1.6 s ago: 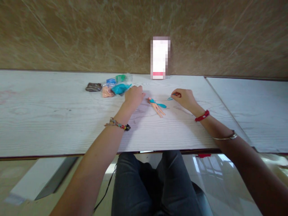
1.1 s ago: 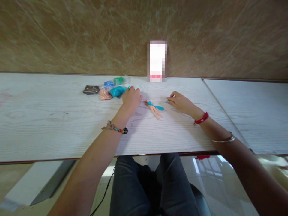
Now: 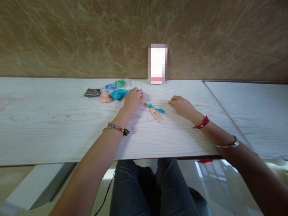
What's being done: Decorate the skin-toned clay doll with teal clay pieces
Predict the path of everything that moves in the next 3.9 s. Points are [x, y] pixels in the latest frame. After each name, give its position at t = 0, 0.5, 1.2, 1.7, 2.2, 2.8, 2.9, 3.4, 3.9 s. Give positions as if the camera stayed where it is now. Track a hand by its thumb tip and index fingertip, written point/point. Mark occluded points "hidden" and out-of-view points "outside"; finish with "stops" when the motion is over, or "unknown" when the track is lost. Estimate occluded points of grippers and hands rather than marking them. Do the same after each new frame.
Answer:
right hand: [171, 104]/[168, 105] [179, 107]/[170, 105] [170, 104]/[171, 106] [167, 104]/[165, 105] [169, 107]/[166, 105] [171, 108]/[167, 106] [170, 108]/[168, 108] [170, 103]/[168, 105] [170, 107]/[167, 106]

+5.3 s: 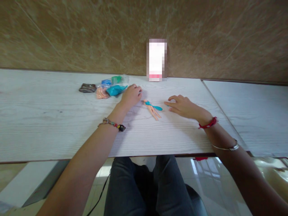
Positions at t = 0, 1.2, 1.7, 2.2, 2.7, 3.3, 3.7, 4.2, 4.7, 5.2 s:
small teal clay piece: hidden hidden [168, 104] [167, 100] [165, 99] [163, 101] [166, 99] [167, 91] [164, 98] hidden
thin teal clay strand: hidden hidden hidden hidden [158, 102] hidden hidden hidden hidden [145, 83]
left hand: [140, 94]/[141, 92] [140, 94]/[141, 92] [140, 94]/[141, 92] [137, 95]/[138, 96] [159, 97]/[158, 93] [159, 97]/[158, 96] [163, 102]/[163, 103] [154, 98]/[153, 96] [160, 100]/[158, 99] [141, 86]/[140, 85]
right hand: [169, 108]/[164, 103] [168, 103]/[166, 105] [169, 105]/[164, 104] [167, 101]/[164, 101] [162, 101]/[163, 99] [160, 102]/[163, 102] [164, 99]/[166, 102] [180, 85]/[180, 86] [163, 99]/[167, 98] [171, 92]/[169, 97]

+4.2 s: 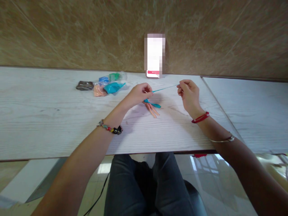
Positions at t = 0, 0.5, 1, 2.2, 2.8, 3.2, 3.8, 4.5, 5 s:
small teal clay piece: [166, 88] [162, 96] hidden [178, 85] [167, 99] [164, 103] [164, 103] [165, 101] [165, 100]
thin teal clay strand: hidden hidden [143, 80] [162, 94] [137, 93] hidden hidden hidden hidden
left hand: [152, 95]/[151, 93] [158, 97]/[157, 96] [139, 84]/[138, 82] [161, 97]/[158, 95] [138, 89]/[138, 91] [140, 88]/[141, 86] [142, 89]/[143, 88] stops
right hand: [179, 82]/[179, 83] [162, 97]/[166, 96] [169, 89]/[168, 94] [180, 81]/[175, 85] [166, 101]/[164, 99] [165, 103]/[160, 102] stops

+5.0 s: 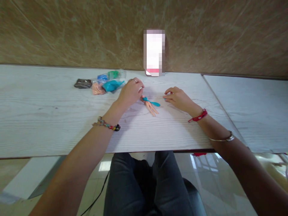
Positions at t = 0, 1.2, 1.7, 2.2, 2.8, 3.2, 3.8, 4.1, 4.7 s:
right hand: [164, 101]/[161, 102] [166, 100]/[163, 101] [165, 101]/[162, 102] [166, 101]/[163, 102] [166, 101]/[163, 102] [166, 101]/[163, 102] [171, 102]/[165, 103] stops

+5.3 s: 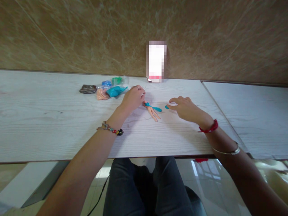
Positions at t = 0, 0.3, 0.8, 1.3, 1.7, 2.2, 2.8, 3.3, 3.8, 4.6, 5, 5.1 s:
right hand: [178, 108]/[166, 108] [178, 105]/[167, 106] [178, 106]/[169, 107] [170, 106]/[165, 103] [168, 109]/[166, 111] [169, 111]/[164, 107] [171, 107]/[167, 109] [168, 110]/[165, 111] [171, 108]/[169, 109] [175, 106]/[166, 104] [178, 106]/[168, 104] [178, 108]/[168, 107]

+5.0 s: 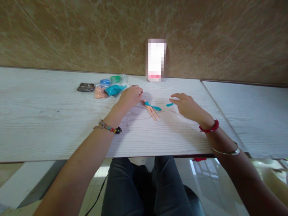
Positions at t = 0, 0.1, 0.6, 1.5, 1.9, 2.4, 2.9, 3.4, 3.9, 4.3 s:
right hand: [177, 106]/[167, 104] [178, 108]/[168, 106] [180, 107]/[171, 107] [168, 105]/[166, 107] [169, 107]/[166, 108] [167, 101]/[168, 102] [169, 103]/[164, 104] [169, 105]/[166, 105] [165, 116]/[163, 105] [170, 116]/[166, 106]

